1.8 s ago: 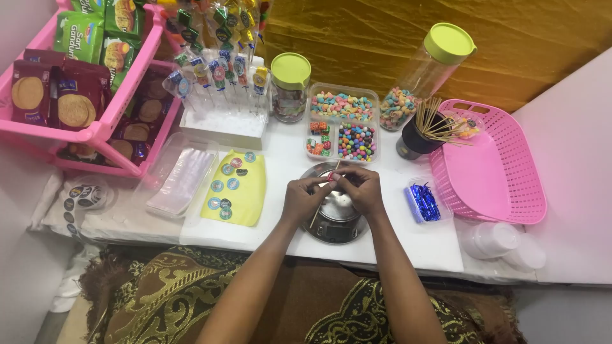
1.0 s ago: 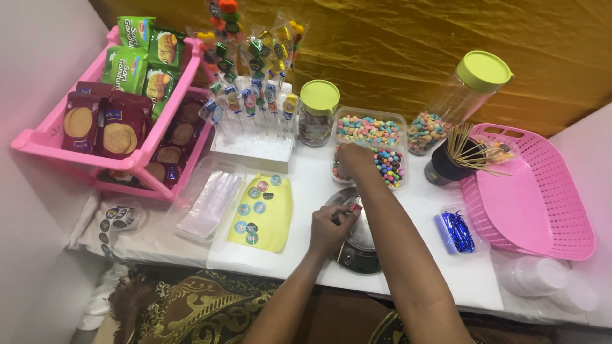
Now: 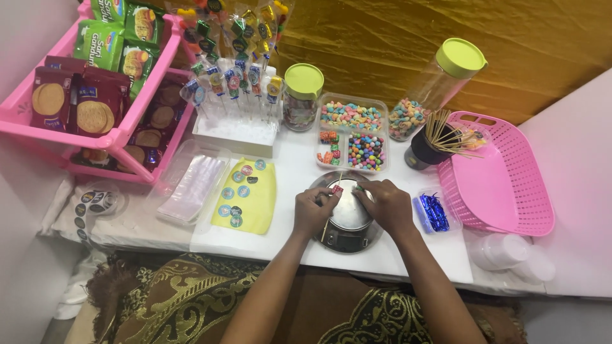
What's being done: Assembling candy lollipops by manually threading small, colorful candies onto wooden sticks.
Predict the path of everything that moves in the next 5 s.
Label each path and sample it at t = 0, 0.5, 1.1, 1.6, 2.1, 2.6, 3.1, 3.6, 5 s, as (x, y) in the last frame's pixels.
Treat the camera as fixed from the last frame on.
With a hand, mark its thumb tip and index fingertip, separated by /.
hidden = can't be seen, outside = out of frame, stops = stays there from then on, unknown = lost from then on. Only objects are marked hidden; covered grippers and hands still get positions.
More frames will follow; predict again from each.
green cube candy: (357, 189) (356, 190) (355, 191) (353, 173) (349, 174) (346, 175) (342, 175) (342, 179) (337, 183)
left hand: (339, 195)/(334, 201) (339, 196)/(334, 196) (339, 196)/(334, 196) (339, 199)/(334, 199) (339, 199)/(335, 201) (340, 199)/(336, 201) (340, 197)/(336, 198) (339, 196)/(335, 196) (308, 183)/(316, 186)
right hand: (361, 192)/(362, 186) (355, 214)/(351, 206) (355, 192)/(354, 183) (358, 172)/(352, 160) (352, 172)/(347, 166) (349, 174)/(346, 167) (346, 175)/(347, 169) (343, 177)/(343, 173) (335, 200)/(338, 177)

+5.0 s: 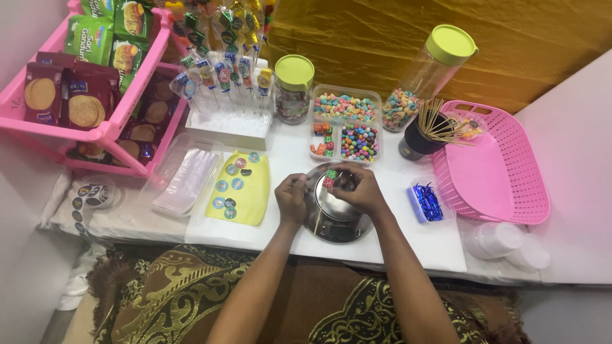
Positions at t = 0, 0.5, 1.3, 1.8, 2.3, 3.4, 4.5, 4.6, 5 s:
wooden skewer: (323, 203) (342, 213) (339, 216) (328, 205) stops
red cube candy: (328, 183) (339, 195) stops
green cube candy: (331, 175) (339, 188) stops
left hand: (301, 176)/(310, 179) (339, 205)/(332, 176) (339, 203)/(335, 184) (337, 201)/(332, 185) stops
right hand: (328, 192)/(331, 169) (346, 208)/(343, 177) (339, 207)/(341, 185) (340, 162)/(342, 158) (317, 154)/(315, 149) (349, 175)/(345, 173) (347, 176)/(352, 174) stops

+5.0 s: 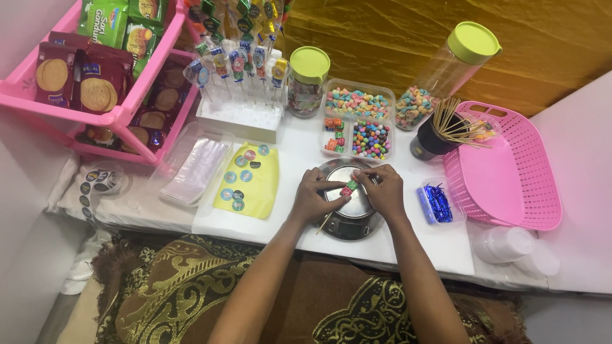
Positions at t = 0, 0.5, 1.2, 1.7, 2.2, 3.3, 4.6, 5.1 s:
wooden skewer: (338, 203) (338, 203) (339, 205) (344, 199) (343, 199) (344, 198) (375, 184) (376, 188)
red cube candy: (346, 192) (345, 191) (348, 191) (352, 186) (352, 187) (352, 186) (364, 184) (363, 187)
orange cube candy: (355, 176) (355, 176) (356, 177) (362, 172) (360, 173) (361, 172) (347, 184) (346, 185)
right hand: (357, 175)/(361, 172) (355, 176)/(360, 175) (348, 197)/(359, 176) (350, 192)/(363, 170) (350, 195)/(362, 171) (350, 192)/(362, 168) (359, 193)/(359, 179) (356, 191)/(357, 181)

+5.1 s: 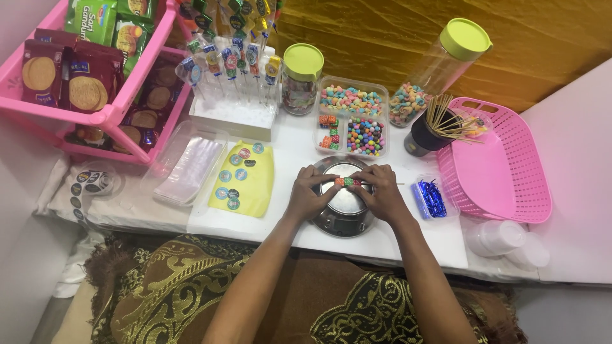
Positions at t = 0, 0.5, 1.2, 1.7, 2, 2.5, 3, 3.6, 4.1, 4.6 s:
wooden skewer: (369, 183) (367, 180) (347, 174) (348, 174) (344, 173) (347, 173) (348, 172) (342, 176) (331, 172) (326, 174)
red cube candy: (357, 183) (356, 181) (347, 173) (347, 176) (345, 171) (346, 177) (347, 176) (343, 178) (340, 180) (338, 179)
orange cube candy: (339, 182) (339, 181) (339, 188) (343, 191) (342, 188) (342, 192) (344, 193) (350, 194) (353, 193) (354, 187)
right hand: (350, 187)/(350, 178) (350, 187)/(350, 176) (337, 198)/(351, 166) (340, 200)/(348, 169) (343, 199)/(353, 163) (342, 186)/(351, 174) (334, 193)/(352, 175) (335, 191)/(357, 172) (337, 187)/(343, 177) (344, 189)/(354, 180)

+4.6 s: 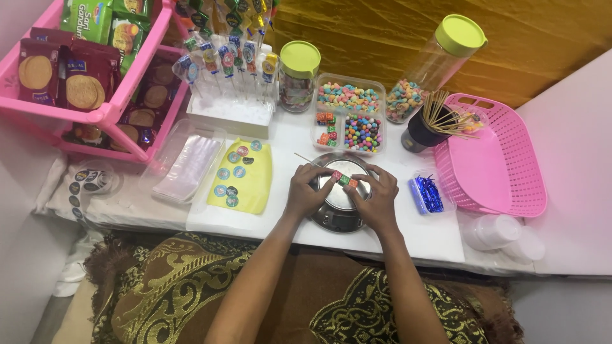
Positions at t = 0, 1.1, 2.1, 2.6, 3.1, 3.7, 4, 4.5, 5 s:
wooden skewer: (325, 170) (332, 170) (330, 170) (328, 170) (329, 170) (329, 160) (341, 167) (346, 168) (366, 185)
red cube candy: (337, 176) (343, 177) (343, 174) (341, 174) (341, 175) (336, 167) (341, 169) (345, 172) (356, 182)
orange cube candy: (353, 183) (359, 184) (360, 179) (357, 180) (356, 183) (346, 182) (344, 186) (338, 187) (339, 176)
left hand: (335, 179)/(333, 174) (342, 179)/(337, 174) (339, 182)/(334, 177) (337, 181)/(338, 171) (339, 180)/(335, 173) (333, 174)/(324, 167) (338, 180)/(336, 165) (347, 195)/(338, 173) (339, 180)/(336, 173)
right hand: (343, 186)/(353, 177) (344, 183)/(351, 177) (350, 183)/(357, 168) (348, 183)/(351, 174) (344, 186)/(350, 177) (358, 182)/(352, 183) (353, 192)/(340, 194) (362, 173)/(339, 159) (367, 189)/(370, 186)

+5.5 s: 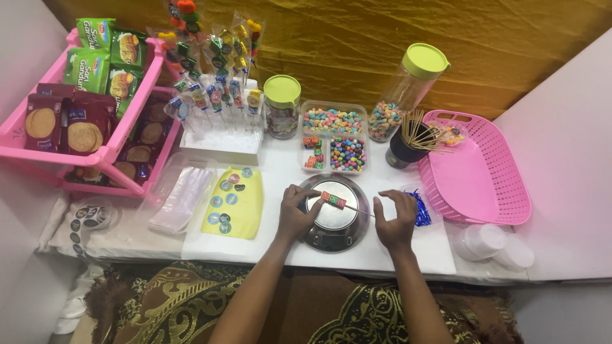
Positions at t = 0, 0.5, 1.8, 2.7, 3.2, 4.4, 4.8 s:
left hand: (322, 199)/(320, 193) (324, 203)/(320, 195) (196, 195)/(188, 186) (181, 185)/(180, 187) (188, 192)/(155, 179) (255, 167)/(254, 167) (324, 198)/(313, 199)
right hand: (376, 198)/(379, 195) (368, 213)/(389, 210) (384, 208)/(388, 206) (387, 211)/(386, 211) (387, 210)/(384, 211) (386, 210)/(385, 212) (390, 213)/(389, 215)

